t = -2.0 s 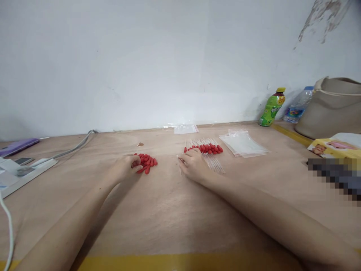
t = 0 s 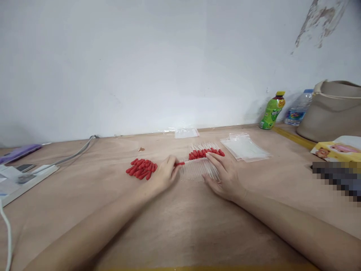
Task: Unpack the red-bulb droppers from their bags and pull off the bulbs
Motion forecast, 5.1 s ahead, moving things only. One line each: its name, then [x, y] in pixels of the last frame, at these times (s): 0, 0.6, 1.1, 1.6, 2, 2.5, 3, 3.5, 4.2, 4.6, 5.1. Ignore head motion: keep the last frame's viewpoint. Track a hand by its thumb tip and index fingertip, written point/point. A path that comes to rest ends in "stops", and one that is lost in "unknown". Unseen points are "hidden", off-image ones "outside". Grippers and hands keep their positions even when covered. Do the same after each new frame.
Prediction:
red rubber bulb: [180, 163] [180, 182] [185, 184] [183, 187] [183, 188] [142, 153] [122, 166] [116, 162] hidden hidden hidden
clear dropper tube: [195, 160] [191, 181] [191, 184] [191, 186] [192, 187] [205, 164] [205, 161] [205, 162] [201, 166] hidden hidden
red rubber bulb: [191, 157] [191, 157] [191, 157] [191, 157] [191, 157] [191, 157] [191, 157] [191, 157] [191, 157] [192, 152] [182, 167]
clear dropper tube: [191, 148] [191, 148] [191, 148] [191, 148] [191, 148] [191, 148] [191, 148] [191, 148] [191, 148] [193, 146] [196, 158]
left hand: [179, 165]/[178, 165] [182, 187]/[185, 180] [186, 189]/[191, 183] [185, 190]/[189, 185] [182, 190]/[186, 187] [141, 159]/[145, 154] [135, 164]/[130, 164] [126, 156]/[126, 160] [197, 158]/[194, 151] [196, 153]/[195, 153] [179, 171]/[181, 167]
right hand: [206, 174]/[206, 156] [196, 184]/[190, 181] [194, 187]/[187, 183] [196, 188]/[192, 189] [201, 188]/[193, 187] [208, 169]/[202, 163] [209, 164]/[205, 163] [208, 164]/[205, 163] [200, 169]/[203, 169] [205, 166]/[205, 164] [205, 169]/[206, 157]

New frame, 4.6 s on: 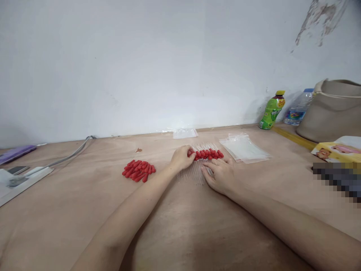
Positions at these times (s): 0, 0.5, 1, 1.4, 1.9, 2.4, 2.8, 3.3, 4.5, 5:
red rubber bulb: [190, 154] [179, 169] [182, 184] [185, 186] [186, 190] [183, 193] [175, 192] [125, 166] hidden hidden
clear dropper tube: [191, 148] [193, 161] [194, 183] [193, 186] [193, 190] [193, 192] [192, 192] [199, 162] [194, 167] hidden
left hand: [194, 154]/[194, 154] [177, 173]/[179, 169] [183, 190]/[187, 178] [187, 189]/[191, 183] [187, 192]/[192, 186] [184, 194]/[189, 191] [174, 193]/[179, 191] [127, 164]/[128, 160] [161, 165]/[160, 167] [195, 157]/[189, 158]
right hand: [204, 167]/[203, 166] [203, 171]/[204, 159] [200, 183]/[196, 181] [196, 187]/[192, 183] [196, 191]/[190, 190] [199, 193]/[192, 189] [204, 190]/[194, 187] [204, 165]/[199, 161] [198, 170]/[198, 170] [197, 169]/[199, 169]

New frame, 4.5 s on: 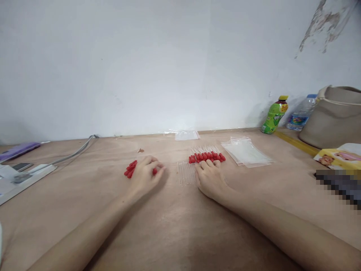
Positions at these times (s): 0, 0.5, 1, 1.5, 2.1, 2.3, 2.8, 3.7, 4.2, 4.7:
red rubber bulb: [191, 160] [190, 158] [184, 158] [181, 183] [184, 188] [185, 188] [184, 191] [183, 195] [166, 172] [124, 163]
clear dropper tube: [190, 151] [190, 150] [188, 150] [193, 184] [191, 188] [192, 188] [191, 191] [192, 195] [200, 178] [207, 170]
left hand: [163, 166]/[162, 167] [197, 159]/[190, 160] [183, 161]/[181, 163] [177, 185]/[178, 183] [186, 192]/[190, 186] [186, 192]/[191, 185] [186, 194]/[190, 191] [185, 196]/[189, 196] [162, 173]/[165, 171] [131, 165]/[130, 163]
right hand: [199, 172]/[200, 172] [199, 171]/[201, 171] [210, 173]/[207, 163] [198, 184]/[195, 181] [193, 192]/[188, 185] [193, 191]/[188, 188] [195, 192]/[193, 194] [199, 197]/[194, 193] [208, 180]/[204, 178] [210, 175]/[205, 170]

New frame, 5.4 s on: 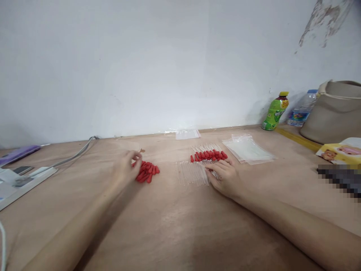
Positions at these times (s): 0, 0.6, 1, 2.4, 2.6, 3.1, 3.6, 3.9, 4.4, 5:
clear dropper tube: [209, 170] [198, 172] hidden hidden hidden hidden hidden hidden hidden hidden
red rubber bulb: [192, 159] [192, 159] [192, 159] [179, 174] [178, 182] [183, 186] [185, 188] [185, 190] [185, 192] [177, 182]
clear dropper tube: [191, 151] [191, 151] [191, 151] [192, 164] [191, 179] [193, 185] [192, 188] [192, 190] [192, 191] [196, 183]
left hand: [143, 161]/[142, 161] [185, 187]/[188, 173] [183, 185]/[187, 176] [180, 175]/[178, 176] [177, 185]/[177, 185] [185, 189]/[189, 182] [188, 190]/[192, 183] [187, 192]/[190, 190] [186, 193]/[189, 191] [175, 184]/[180, 183]
right hand: [210, 169]/[205, 169] [196, 173]/[197, 173] [191, 178]/[197, 176] [203, 177]/[202, 161] [198, 185]/[193, 175] [195, 183]/[195, 185] [194, 189]/[187, 184] [194, 191]/[190, 189] [199, 192]/[192, 190] [205, 185]/[197, 184]

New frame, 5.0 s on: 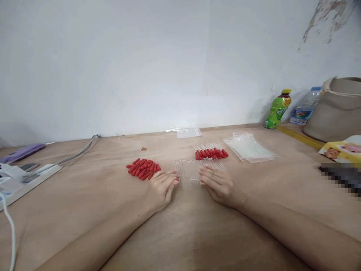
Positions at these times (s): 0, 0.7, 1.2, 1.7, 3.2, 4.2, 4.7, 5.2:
red rubber bulb: [177, 179] [138, 157] hidden hidden hidden hidden hidden hidden
clear dropper tube: [196, 181] [205, 167] [200, 169] hidden hidden hidden hidden hidden
red rubber bulb: [197, 156] [197, 156] [197, 156] [196, 153] [180, 176] [185, 182] [186, 184] [187, 187]
clear dropper tube: [196, 148] [196, 148] [196, 148] [197, 146] [192, 173] [192, 181] [193, 184] [194, 186]
left hand: [175, 182]/[180, 181] [144, 158]/[142, 158] [160, 158]/[157, 158] [198, 158]/[198, 154] [173, 182]/[176, 179] [188, 185]/[191, 180] [188, 188]/[193, 184] [187, 189]/[191, 186]
right hand: [205, 183]/[197, 181] [206, 166]/[204, 167] [200, 171]/[198, 168] [194, 183]/[195, 175] [198, 180]/[193, 168] [196, 184]/[191, 181] [196, 187]/[190, 186] [198, 188]/[192, 187]

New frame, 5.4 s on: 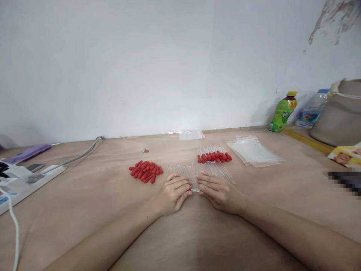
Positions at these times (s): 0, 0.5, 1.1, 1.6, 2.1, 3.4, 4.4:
red rubber bulb: [189, 190] [187, 191] [152, 150] [127, 160] [126, 158] hidden hidden
clear dropper tube: [197, 190] [197, 191] [204, 169] [202, 172] [198, 177] hidden hidden
red-bulb dropper: [199, 157] [199, 157] [199, 157] [199, 157] [199, 157] [190, 152] [197, 185]
left hand: [190, 192]/[194, 190] [189, 193]/[193, 190] [152, 155]/[154, 151] [139, 163]/[133, 163] [136, 157]/[132, 158] [187, 158]/[184, 161] [195, 189]/[198, 183]
right hand: [203, 192]/[196, 191] [206, 193]/[197, 190] [207, 171]/[201, 167] [203, 174]/[201, 175] [193, 187]/[199, 178] [209, 174]/[206, 169] [201, 187]/[195, 184]

